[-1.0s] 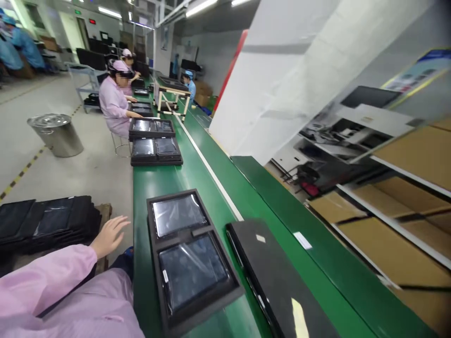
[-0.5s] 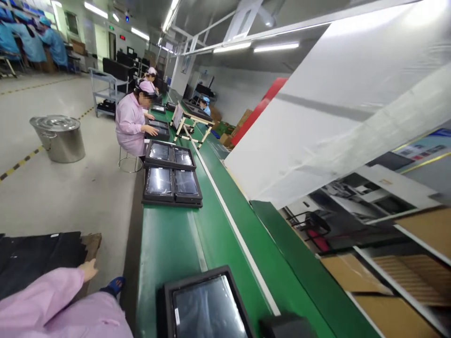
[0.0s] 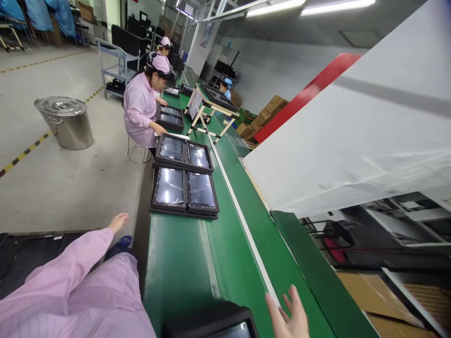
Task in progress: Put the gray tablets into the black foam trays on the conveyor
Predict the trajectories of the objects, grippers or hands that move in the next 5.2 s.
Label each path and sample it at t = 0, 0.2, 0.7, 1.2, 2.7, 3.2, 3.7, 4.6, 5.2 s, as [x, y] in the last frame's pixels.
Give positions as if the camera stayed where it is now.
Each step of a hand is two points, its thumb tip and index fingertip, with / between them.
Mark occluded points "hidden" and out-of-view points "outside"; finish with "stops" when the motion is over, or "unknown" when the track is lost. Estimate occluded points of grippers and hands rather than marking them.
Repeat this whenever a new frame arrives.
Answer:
black foam tray: [185, 153] [185, 153] [185, 149] [185, 150] [188, 147] [208, 115] [187, 152] [185, 147] [188, 136]
gray tablet: [171, 148] [171, 148] [171, 148] [174, 147] [178, 142] [198, 104] [176, 143] stops
left hand: [129, 213]/[128, 214] [133, 181]/[135, 183] [164, 151]/[157, 150] [164, 153]/[160, 151] [167, 144]/[165, 139] [191, 99]/[192, 94] unknown
right hand: [261, 278]/[282, 272] [229, 218]/[243, 215] [201, 156]/[205, 157] [203, 155]/[209, 158] [212, 156]/[213, 158] [234, 134]/[234, 137] [218, 148]/[218, 150] [180, 141]/[182, 146] [172, 138]/[172, 143]

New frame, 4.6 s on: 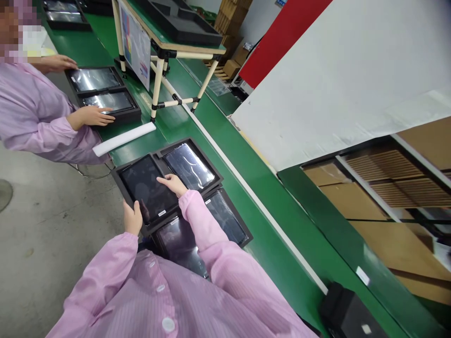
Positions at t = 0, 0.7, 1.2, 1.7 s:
gray tablet: [147, 189] [153, 201] [165, 177] [151, 189]
left hand: [136, 201]/[127, 195] [135, 198]/[132, 195] [114, 207]/[121, 203] [136, 197]/[131, 196]
right hand: [157, 179]/[163, 183] [148, 217]/[151, 213] [182, 171]/[178, 170] [164, 168]/[164, 168]

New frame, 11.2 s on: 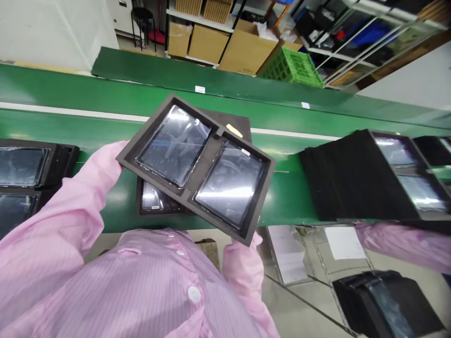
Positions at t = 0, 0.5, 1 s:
black foam tray: hidden [206, 174] [186, 170]
gray tablet: hidden [223, 198] [186, 202]

